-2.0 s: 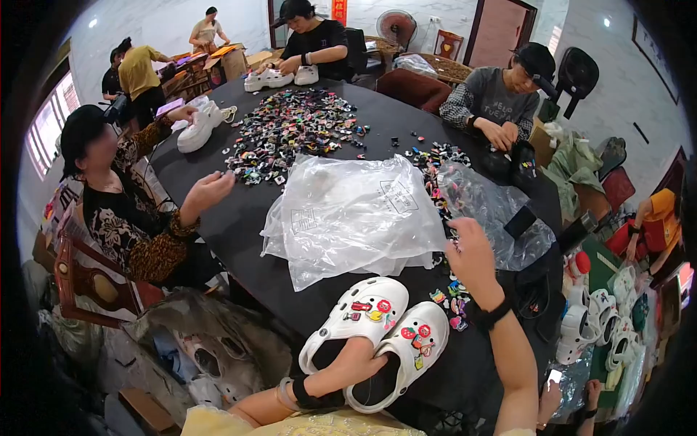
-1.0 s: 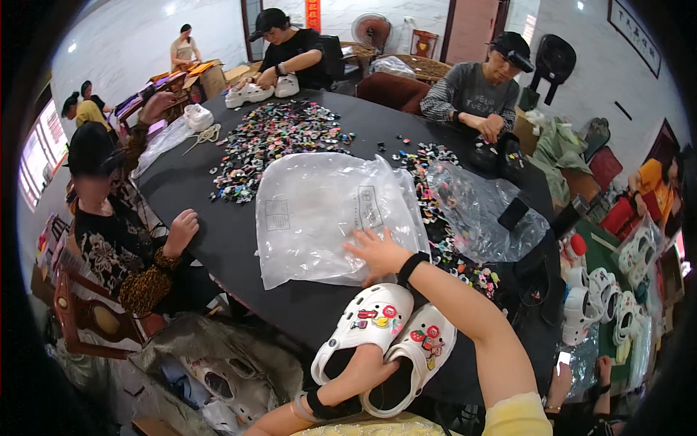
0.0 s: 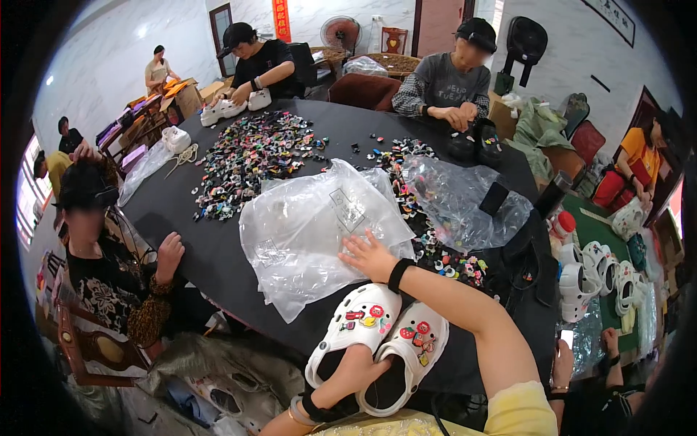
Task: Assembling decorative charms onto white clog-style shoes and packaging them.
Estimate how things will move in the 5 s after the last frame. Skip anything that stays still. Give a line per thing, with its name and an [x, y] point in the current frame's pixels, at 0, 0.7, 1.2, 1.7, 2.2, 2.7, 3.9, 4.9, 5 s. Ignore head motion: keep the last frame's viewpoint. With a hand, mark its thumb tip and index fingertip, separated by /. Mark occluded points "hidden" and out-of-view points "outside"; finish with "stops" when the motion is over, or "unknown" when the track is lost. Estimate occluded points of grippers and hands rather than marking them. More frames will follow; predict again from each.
whitish plastic bags with printed label: [321, 234] [319, 235] [351, 157] [452, 187] [457, 197] [488, 182] [594, 291] [606, 282] [604, 285]
left hand: [391, 361]/[383, 342] [385, 358]/[380, 341] [384, 358]/[379, 341] [388, 359]/[384, 339] [388, 359]/[383, 341] [389, 359]/[384, 340] [380, 355]/[359, 358] [388, 360]/[386, 338] [388, 358]/[388, 337]
right hand: [360, 267]/[340, 254] [353, 261]/[339, 253] [408, 167]/[392, 155] [497, 211]/[488, 199] [486, 234]/[478, 218] [549, 183]/[539, 169] [611, 326]/[613, 319] [614, 295]/[623, 280] [596, 286]/[599, 271]

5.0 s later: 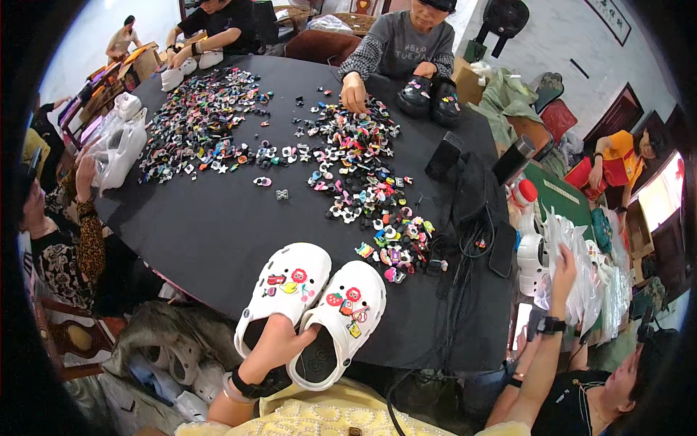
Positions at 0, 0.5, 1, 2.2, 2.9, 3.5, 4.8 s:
small red shoe charm: hidden hidden hidden [423, 219] [424, 219] [423, 211] [333, 284]
right hand: [559, 261]/[563, 247] [400, 217]/[400, 205] [422, 209]/[423, 200] [423, 222]/[422, 215] [427, 223]/[425, 211] [424, 218]/[427, 207] [354, 290]/[337, 284]

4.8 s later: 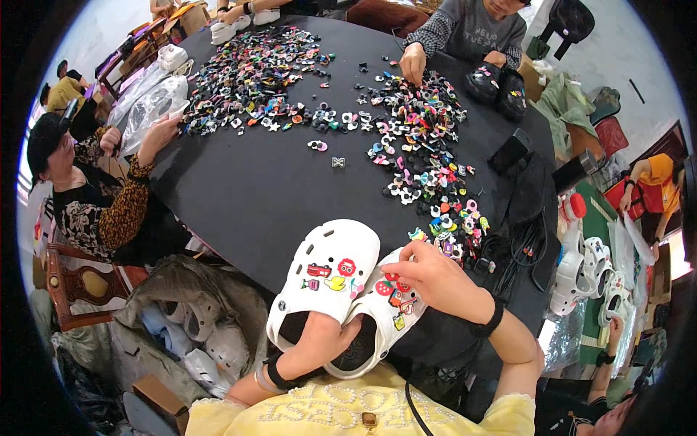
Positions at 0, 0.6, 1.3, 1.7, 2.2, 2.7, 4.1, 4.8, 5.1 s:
small red shoe charm: [383, 270] [363, 274] [364, 273] [361, 274] [360, 274] [357, 279] [358, 281] [365, 273] [365, 277]
right hand: [404, 280]/[389, 272] [374, 275]/[366, 267] [371, 272]/[366, 264] [371, 272]/[366, 267] [371, 274]/[364, 267] [365, 282]/[357, 269] [364, 282]/[357, 267] [373, 278]/[369, 259] [369, 280]/[368, 264]

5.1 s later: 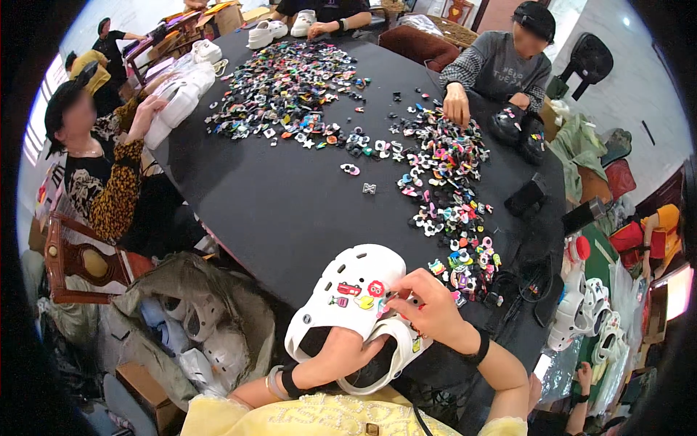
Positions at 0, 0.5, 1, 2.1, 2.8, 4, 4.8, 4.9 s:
white clog with strawberry charm: [394, 343] [401, 331] [404, 330] [403, 332] [398, 344] [403, 332] [394, 340] [397, 336]
small red shoe charm: [389, 301] [435, 267] hidden hidden hidden hidden hidden hidden
small dark shoe charm: hidden hidden [430, 212] [390, 257] [366, 287] [366, 277] hidden hidden
left hand: [386, 337]/[386, 310] [385, 339]/[385, 313] [382, 344]/[382, 315] [382, 343]/[384, 317] [387, 340]/[392, 310] [387, 339]/[385, 304] [379, 328]/[380, 316] [365, 309]/[372, 320]
right hand: [393, 304]/[394, 289] [438, 263]/[439, 255] [431, 217]/[430, 210] [402, 257]/[393, 250] [373, 291]/[375, 284] [371, 283]/[376, 274] [368, 276]/[369, 268] [368, 272]/[370, 264]

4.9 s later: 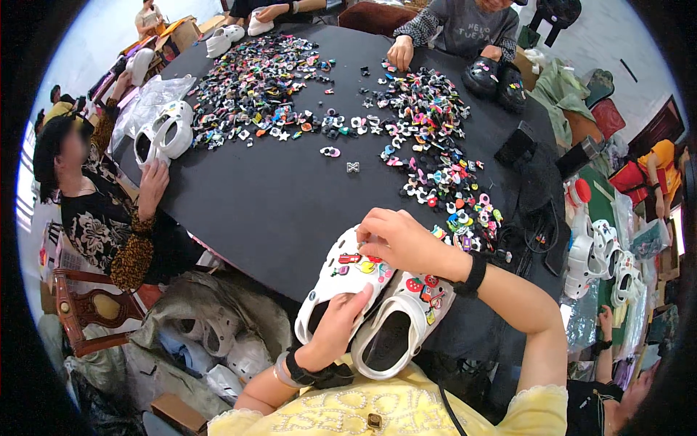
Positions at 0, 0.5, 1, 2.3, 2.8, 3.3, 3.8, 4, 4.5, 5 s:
white clog with red car and yellow charms: [343, 280] [339, 276] [344, 285] [333, 292] [332, 269] [362, 285] [363, 294] [371, 292] [426, 283] [492, 287]
white clog with strawberry charm: [405, 314] [405, 314] [413, 306] [408, 317] [418, 294] [431, 285] [426, 286] [431, 285] [499, 269] [536, 300]
left hand: [368, 289]/[378, 299] [363, 301]/[361, 283] [397, 327]/[384, 294] [373, 335]/[370, 308] [382, 307]/[381, 282] [412, 347]/[399, 305] [336, 321]/[329, 298] [350, 329]/[338, 296] [379, 327]/[381, 309] [418, 327]/[429, 316]
right hand: [364, 251]/[364, 242] [437, 254]/[433, 246] [432, 268]/[427, 259] [435, 306]/[441, 277] [418, 380]/[415, 369] [404, 338]/[418, 308] [382, 327]/[420, 325] [401, 316]/[426, 320] [459, 324]/[471, 327] [520, 316]/[512, 313]

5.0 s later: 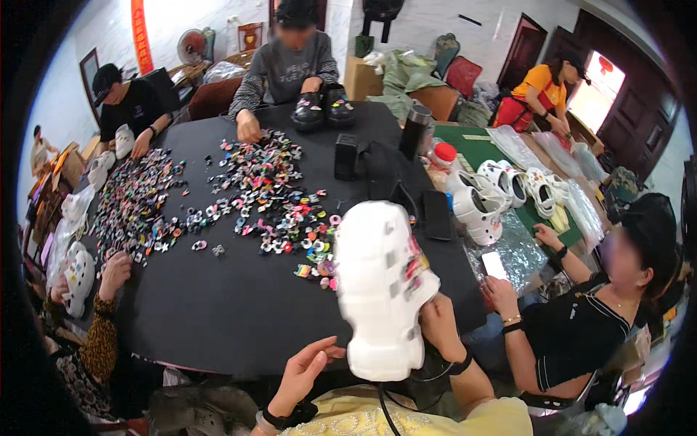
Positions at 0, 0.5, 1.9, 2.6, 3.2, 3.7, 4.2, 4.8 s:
white clog with red car and yellow charms: [379, 289] [424, 297] [457, 267] [439, 282] [437, 278] [433, 277] [428, 276] [409, 282]
white clog with strawberry charm: [423, 278] [475, 275] [500, 268] [482, 280] [482, 270] [476, 280] [475, 285] [474, 286]
left hand: [325, 354]/[333, 340] [314, 334]/[317, 327] [314, 341]/[319, 334] [317, 343]/[322, 335] [318, 343]/[322, 336] [343, 351]/[346, 333] [435, 301]/[398, 275] [389, 294]/[399, 293]
right hand: [417, 299]/[411, 299] [470, 300]/[459, 293] [482, 289]/[489, 296] [480, 313]/[478, 299] [465, 320]/[472, 305] [466, 277]/[469, 268] [454, 267]/[450, 245] [493, 303]/[502, 283]

